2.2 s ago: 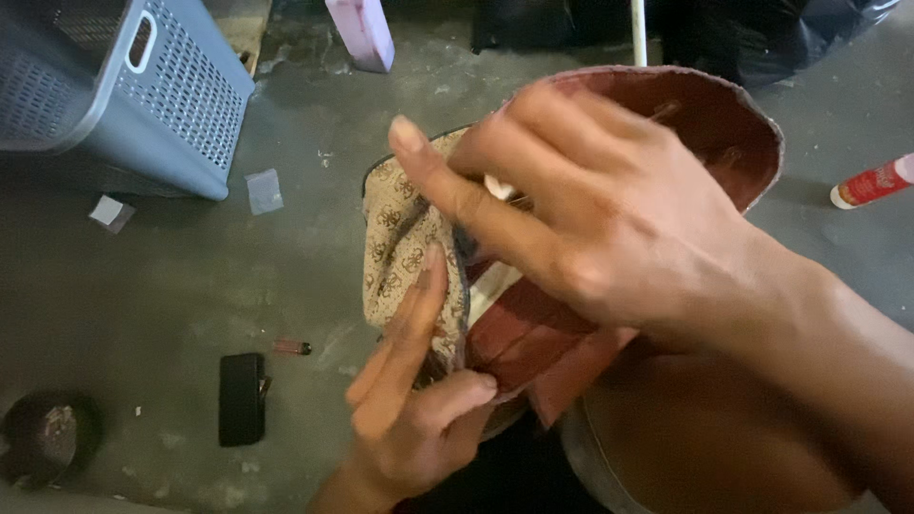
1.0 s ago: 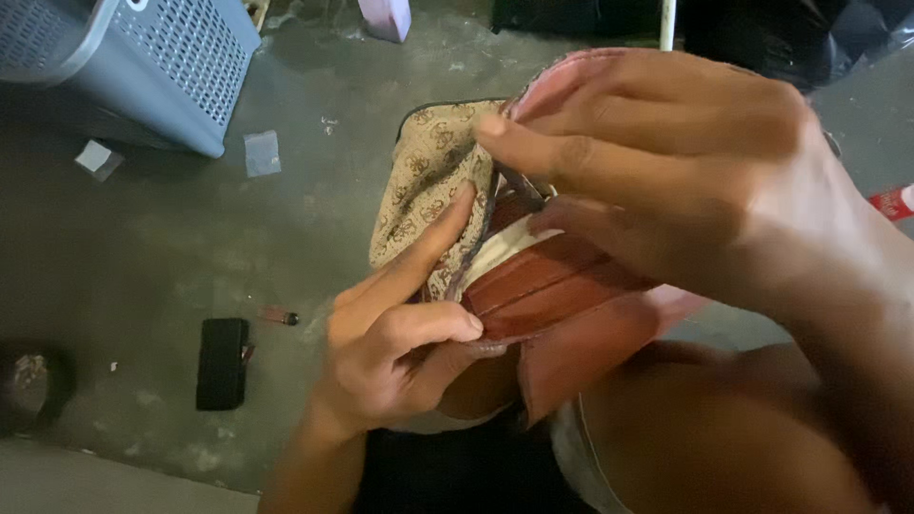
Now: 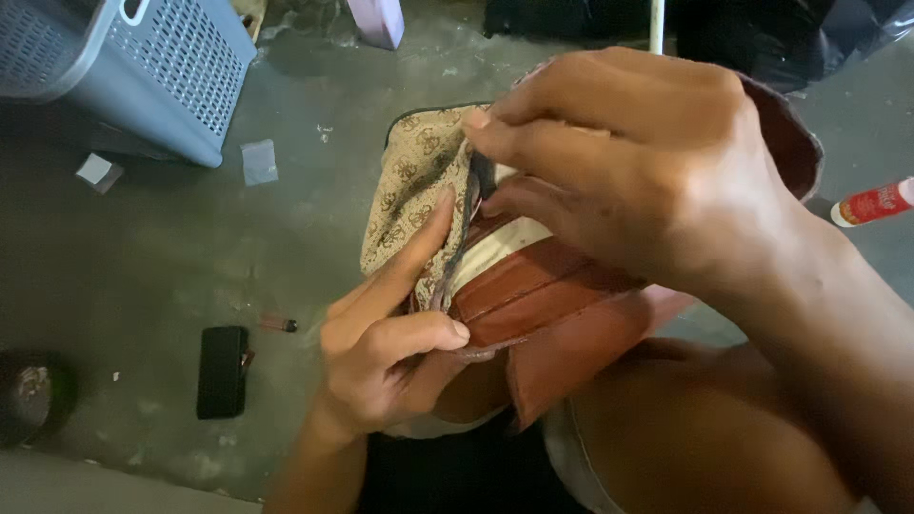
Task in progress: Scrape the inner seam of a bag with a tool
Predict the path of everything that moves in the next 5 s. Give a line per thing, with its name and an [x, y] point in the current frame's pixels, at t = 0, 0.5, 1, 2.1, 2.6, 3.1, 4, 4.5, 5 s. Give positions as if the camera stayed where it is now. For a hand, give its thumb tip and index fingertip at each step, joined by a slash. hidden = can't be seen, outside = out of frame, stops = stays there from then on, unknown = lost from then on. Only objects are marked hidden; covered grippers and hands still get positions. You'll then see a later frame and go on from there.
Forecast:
beige patterned bag with red-brown leather trim: [554, 243] [554, 237] [561, 231] [561, 243] [565, 241] [563, 245] [555, 221] [556, 243] [551, 234]
small gray and yellow scraping tool: [484, 174] [474, 226] [456, 261] [468, 177] [471, 168] [470, 159] [443, 210] [477, 181] [461, 216]
right hand: [473, 154]/[491, 140] [451, 212]/[459, 195] [446, 210]/[457, 214] [472, 201]/[468, 205] [471, 183]/[481, 209] [467, 173]/[509, 200] [512, 418]/[466, 244] [485, 219]/[508, 206] [482, 238]/[504, 278]

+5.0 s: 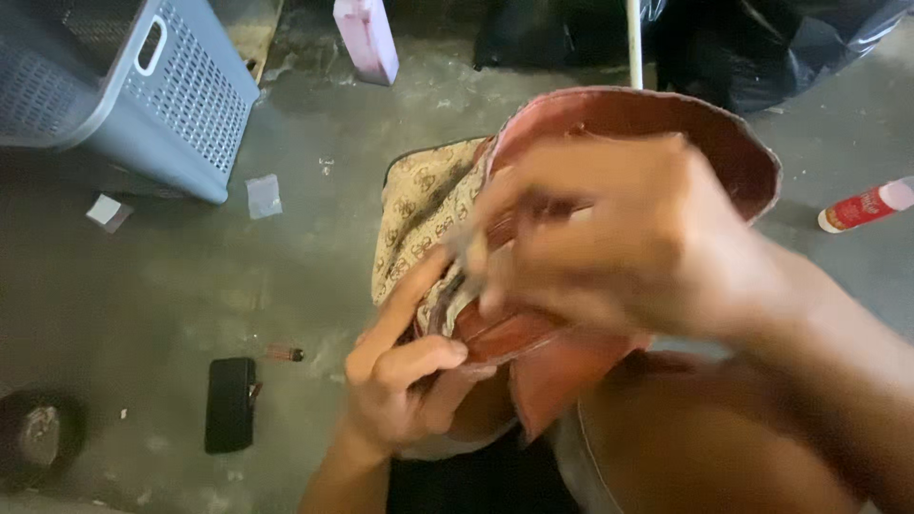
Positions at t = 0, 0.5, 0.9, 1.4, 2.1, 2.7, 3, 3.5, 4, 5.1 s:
small gray and yellow scraping tool: [463, 250] [465, 234] [465, 215] [479, 222] [455, 213] [449, 296] [437, 282] [455, 263] [521, 111] [447, 286]
left hand: [482, 364]/[451, 343] [478, 369]/[451, 378] [480, 366]/[451, 352] [491, 357]/[466, 352] [477, 363]/[451, 350] [497, 361]/[480, 371] [492, 351]/[461, 357] [487, 365]/[471, 370] [479, 356]/[468, 321] [465, 358]/[428, 279]
right hand: [481, 268]/[502, 302] [468, 253]/[499, 270] [463, 242]/[494, 248] [468, 257]/[507, 248] [454, 214]/[498, 238] [493, 302]/[453, 284] [454, 370]/[489, 312] [465, 300]/[478, 295] [499, 138]/[538, 124] [474, 289]/[486, 306]

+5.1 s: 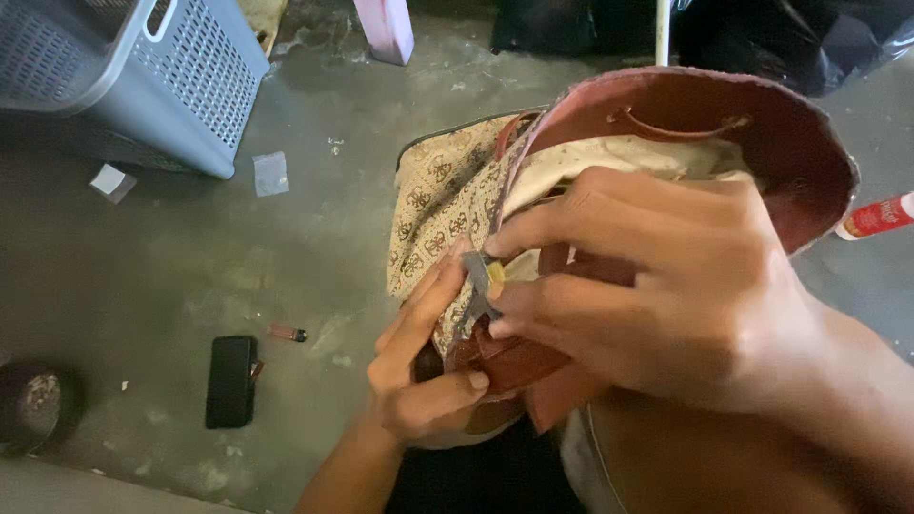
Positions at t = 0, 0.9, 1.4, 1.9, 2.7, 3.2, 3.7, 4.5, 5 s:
beige patterned bag with red-brown leather trim: [578, 250] [580, 244] [581, 249] [584, 246] [575, 264] [580, 257] [583, 262] [581, 269] [578, 245]
small gray and yellow scraping tool: [483, 281] [491, 231] [490, 220] [491, 226] [500, 185] [490, 208] [507, 202] [505, 207] [513, 155]
left hand: [483, 352]/[448, 268] [481, 363]/[452, 249] [480, 370]/[455, 254] [483, 365]/[454, 251] [503, 380]/[481, 362] [483, 367]/[457, 252] [478, 373]/[459, 257] stops
right hand: [513, 286]/[522, 304] [508, 222]/[535, 252] [480, 233]/[526, 243] [506, 218]/[509, 203] [499, 205]/[542, 221] [481, 265]/[535, 270] [499, 235]/[520, 245] [502, 243]/[531, 241] [518, 247]/[533, 229]

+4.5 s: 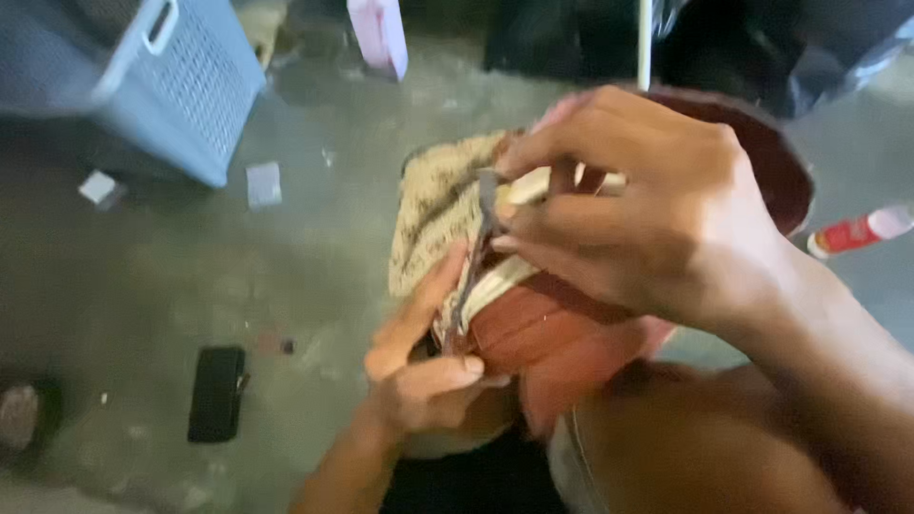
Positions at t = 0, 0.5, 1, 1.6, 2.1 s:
beige patterned bag with red-brown leather trim: [566, 263] [562, 240] [565, 254] stops
small gray and yellow scraping tool: [493, 198] [500, 148] [496, 186] [500, 201] [496, 226]
left hand: [472, 362]/[453, 255] [467, 365]/[454, 249] [475, 357]/[450, 261] [489, 370]/[466, 283] [471, 364]/[451, 250]
right hand: [490, 232]/[516, 231] [505, 235]/[519, 219] [509, 241]/[542, 230] [500, 243]/[546, 251] [511, 265]/[516, 236]

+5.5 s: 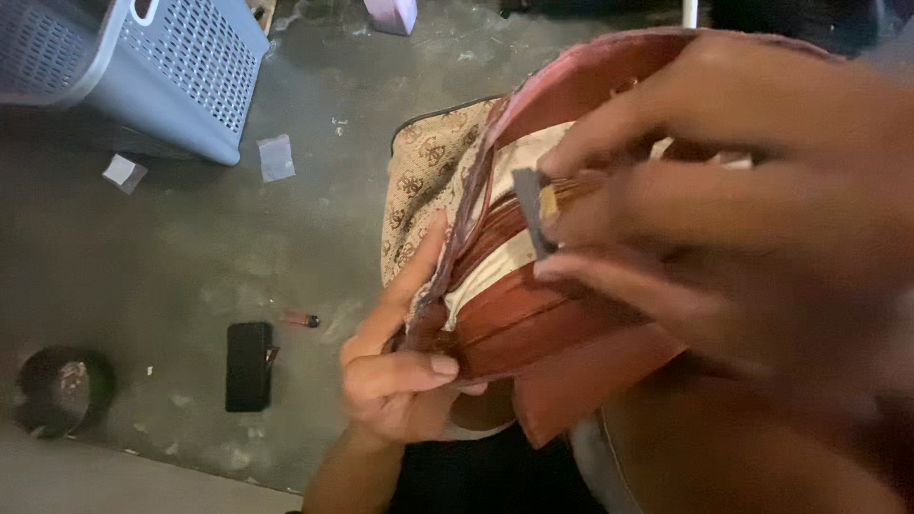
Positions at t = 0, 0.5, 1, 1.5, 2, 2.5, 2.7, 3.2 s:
beige patterned bag with red-brown leather trim: [571, 236] [590, 242] [592, 248] [601, 246] [594, 246] [592, 237] [595, 246] [597, 273]
small gray and yellow scraping tool: hidden [503, 223] [490, 197] [475, 237] [458, 294] [447, 271] [480, 229] [518, 163]
left hand: [449, 363]/[441, 231] [486, 365]/[454, 245] [519, 387]/[477, 371] [507, 361]/[496, 340] [500, 360]/[483, 253] [506, 357]/[471, 292] [499, 366]/[474, 371] [518, 392]/[474, 379]

